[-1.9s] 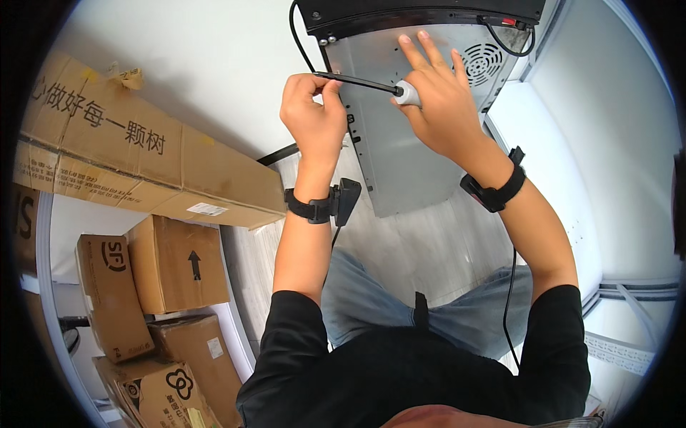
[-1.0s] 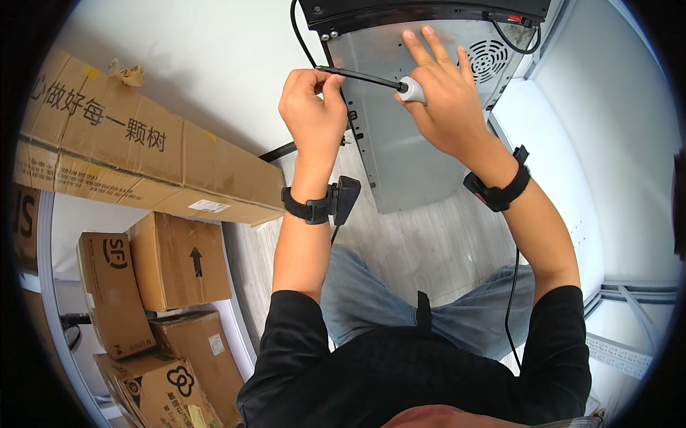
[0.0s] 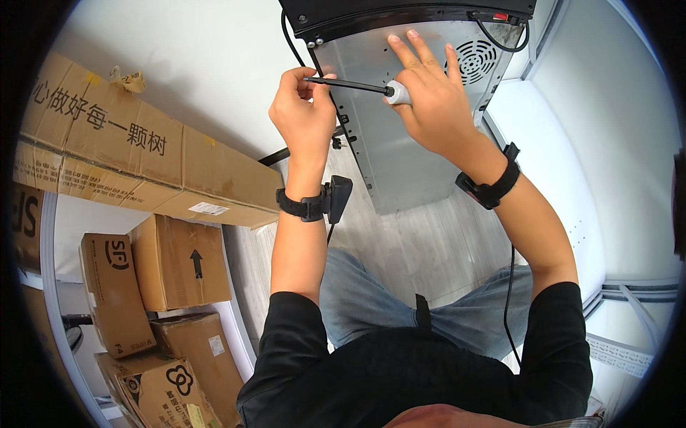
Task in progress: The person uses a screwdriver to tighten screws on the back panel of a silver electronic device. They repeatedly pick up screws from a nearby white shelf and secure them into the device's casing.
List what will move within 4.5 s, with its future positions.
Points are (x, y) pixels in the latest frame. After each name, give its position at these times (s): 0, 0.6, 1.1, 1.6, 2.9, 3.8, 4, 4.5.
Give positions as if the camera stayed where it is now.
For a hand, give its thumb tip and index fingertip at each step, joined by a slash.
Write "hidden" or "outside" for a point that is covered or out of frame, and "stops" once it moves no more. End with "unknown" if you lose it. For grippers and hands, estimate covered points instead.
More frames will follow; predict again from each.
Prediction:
left hand: (330, 74)/(314, 76) (327, 72)/(314, 76) (326, 75)/(315, 78) (324, 87)/(321, 91) (356, 161)/(358, 161) (360, 157)/(362, 159) (348, 163)/(348, 164) (328, 99)/(325, 99)

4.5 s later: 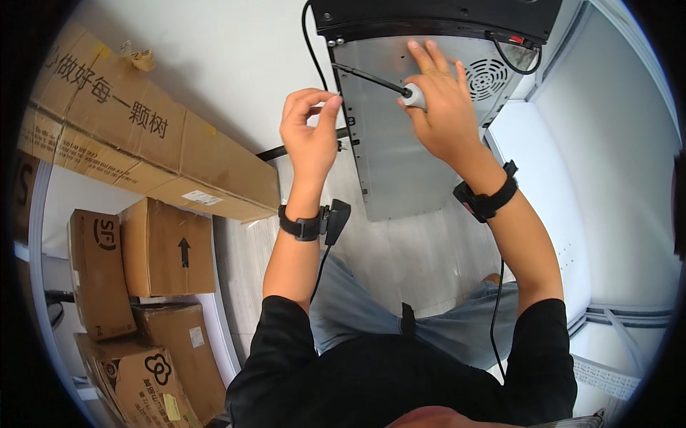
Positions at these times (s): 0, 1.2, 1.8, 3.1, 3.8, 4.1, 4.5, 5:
screwdriver with gray and white handle: (411, 94) (424, 102) (531, 148) (553, 131) (557, 126) (561, 123) (555, 124) (550, 129)
left hand: (337, 98)/(333, 98) (341, 76)/(329, 83) (467, 122)/(465, 117) (524, 84)/(532, 87) (530, 81)/(534, 87) (530, 82)/(531, 89) (529, 81)/(530, 86) (525, 84)/(528, 82)
right hand: (407, 99)/(415, 87) (417, 109)/(429, 97) (537, 187)/(545, 165) (565, 157)/(577, 152) (579, 162)/(588, 156) (576, 163)/(593, 155) (568, 161)/(576, 159) (572, 161)/(560, 182)

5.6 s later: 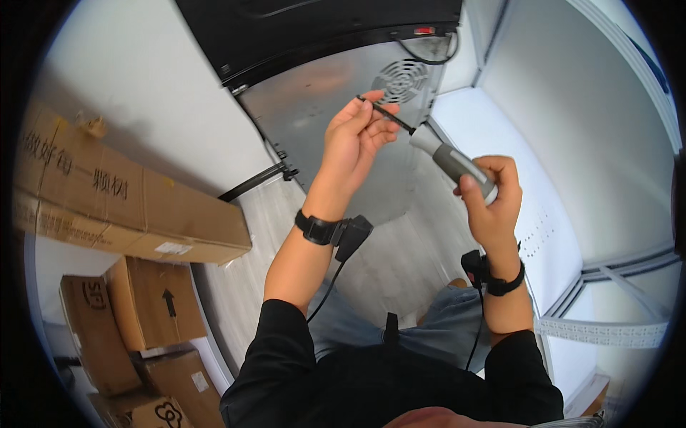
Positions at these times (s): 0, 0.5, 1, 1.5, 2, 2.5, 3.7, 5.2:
screwdriver with gray and white handle: (424, 139) (312, 172) (302, 171) (306, 166) (286, 167) (288, 174) (290, 178) (540, 235)
small metal screw: hidden hidden (262, 116) (262, 114) (258, 119) (264, 119) (265, 120) (529, 204)
left hand: (367, 101)/(382, 93) (271, 130)/(287, 116) (266, 125)/(283, 113) (266, 120)/(281, 115) (263, 127)/(281, 120) (263, 127)/(276, 126) (257, 120)/(280, 112) (530, 202)/(529, 207)
right hand: (462, 176)/(477, 166) (343, 221)/(354, 197) (328, 221)/(342, 198) (324, 232)/(349, 190) (307, 227)/(313, 209) (300, 252)/(290, 232) (311, 238)/(325, 190) (543, 247)/(543, 240)

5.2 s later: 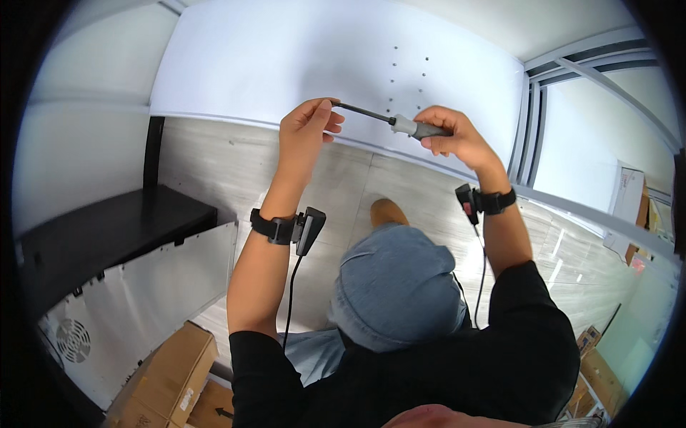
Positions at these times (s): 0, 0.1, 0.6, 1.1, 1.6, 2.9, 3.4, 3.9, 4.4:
screwdriver with gray and white handle: (403, 125) (422, 117) (462, 105) (406, 107) (279, 177) (155, 284) (134, 305) (113, 348) (109, 344)
small metal screw: hidden hidden hidden hidden hidden hidden (94, 270) (94, 270) (71, 247)
left hand: (326, 102)/(338, 103) (352, 92)/(359, 92) (417, 63)/(414, 58) (329, 66)/(338, 72) (214, 204)/(223, 200) (153, 260)/(163, 259) (97, 274)/(105, 269) (74, 281)/(73, 267) (72, 269)/(70, 257)
right hand: (423, 142)/(417, 126) (436, 135)/(432, 123) (467, 119)/(465, 115) (423, 119)/(416, 107) (299, 175)/(287, 166) (165, 281)/(156, 274) (177, 329)/(144, 309) (161, 366)/(134, 376) (159, 361)/(132, 372)

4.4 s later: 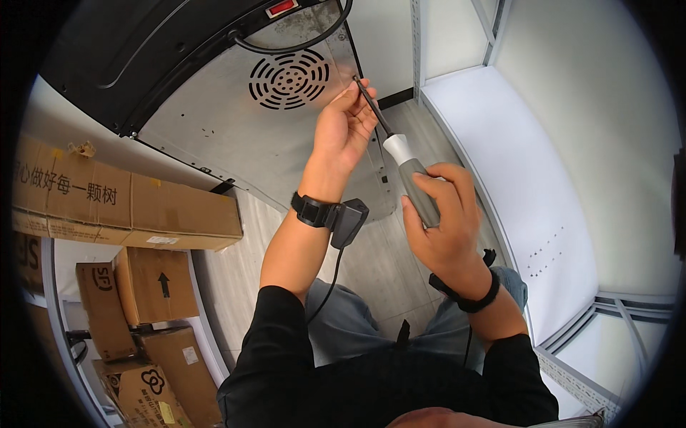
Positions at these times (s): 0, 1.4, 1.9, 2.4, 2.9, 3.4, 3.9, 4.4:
screwdriver with gray and white handle: (398, 148) (409, 136) (409, 135) (405, 142) (412, 145) (543, 182) (552, 267) (553, 270)
small metal screw: (355, 77) (372, 75) (373, 76) (371, 77) (363, 82) hidden hidden hidden
left hand: (352, 85)/(365, 82) (375, 90)/(390, 87) (380, 83)/(396, 86) (369, 80)/(391, 79) (361, 77)/(381, 77) (497, 131)/(505, 136) (555, 227)/(554, 220) (551, 224)/(550, 221)
right hand: (414, 199)/(421, 177) (415, 208)/(437, 168) (410, 209)/(444, 165) (406, 210)/(436, 182) (419, 208)/(450, 186) (557, 220)/(557, 204) (551, 280)/(549, 277) (553, 282)/(551, 279)

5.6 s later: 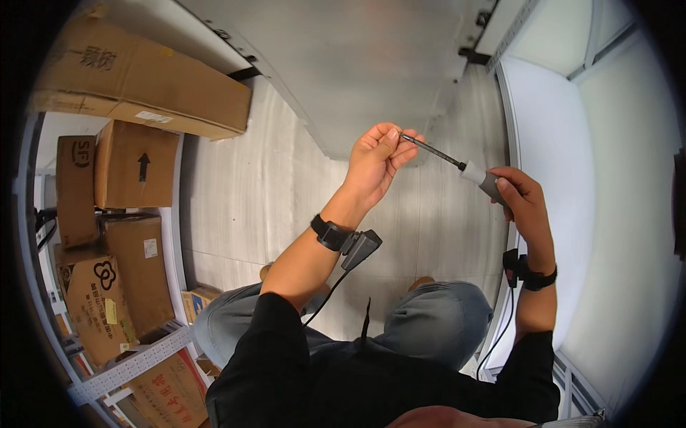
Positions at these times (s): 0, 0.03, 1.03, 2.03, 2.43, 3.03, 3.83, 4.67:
screwdriver with gray and white handle: (473, 172) (475, 172) (240, 108) (216, 107) (231, 98) (225, 99) (224, 101) (223, 105)
small metal screw: hidden hidden (257, 10) (249, 11) (237, 12) (233, 14) (233, 13) (243, 11)
left hand: (392, 127)/(402, 132) (393, 127)/(404, 131) (251, 19)/(275, 15) (241, 18)/(271, 17) (239, 29)/(257, 27) (235, 31)/(250, 31) (236, 27)/(249, 28) (235, 15)/(259, 6)
right hand: (499, 179)/(489, 175) (503, 179)/(493, 174) (264, 177)/(246, 159) (236, 172)/(219, 152) (234, 192)/(202, 157) (202, 193)/(213, 145) (199, 198)/(220, 139) (223, 181)/(257, 150)

